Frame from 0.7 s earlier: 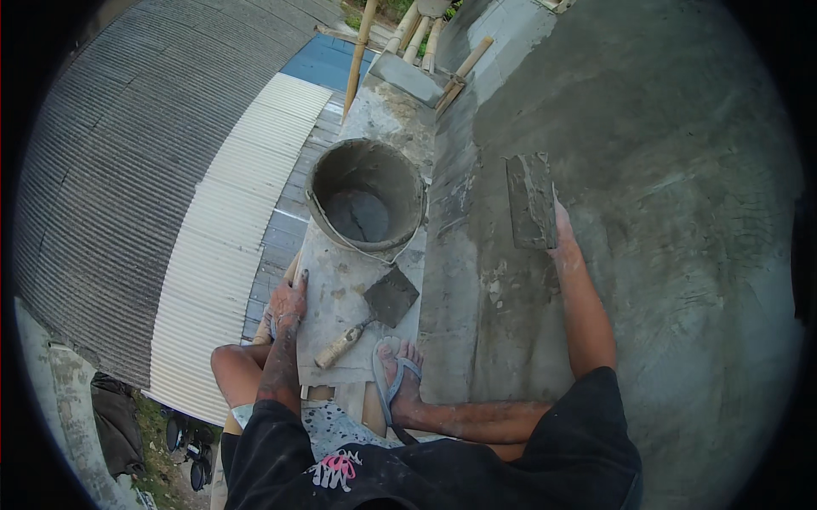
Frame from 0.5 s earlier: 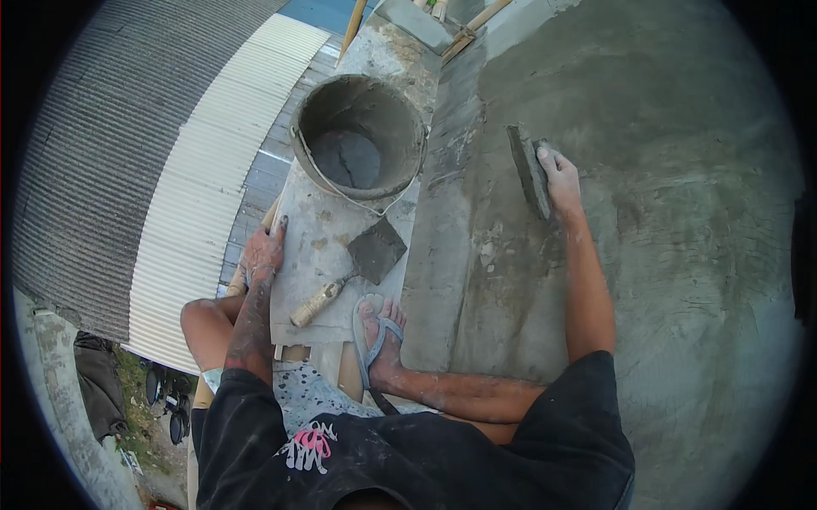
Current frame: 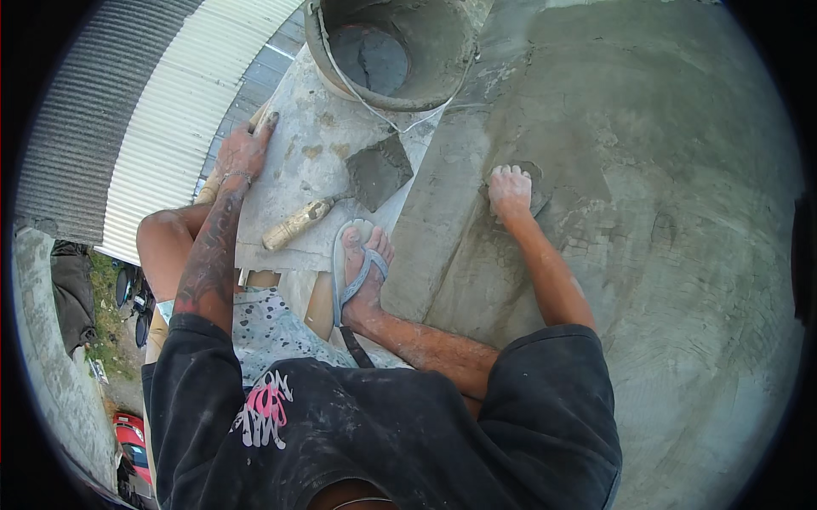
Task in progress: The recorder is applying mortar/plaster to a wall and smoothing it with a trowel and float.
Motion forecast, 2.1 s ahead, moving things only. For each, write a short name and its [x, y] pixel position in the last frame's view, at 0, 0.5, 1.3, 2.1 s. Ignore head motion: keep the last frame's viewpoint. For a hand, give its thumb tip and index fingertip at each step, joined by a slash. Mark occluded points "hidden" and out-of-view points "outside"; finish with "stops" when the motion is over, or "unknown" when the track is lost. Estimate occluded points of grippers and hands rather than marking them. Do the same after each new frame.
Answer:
mortar-covered rectangular plastering float: [521, 191] [530, 169] [505, 198] [522, 194]
right hand: [496, 185]/[499, 182] [532, 155]/[538, 159] [482, 193]/[487, 183] [507, 171]/[510, 167]

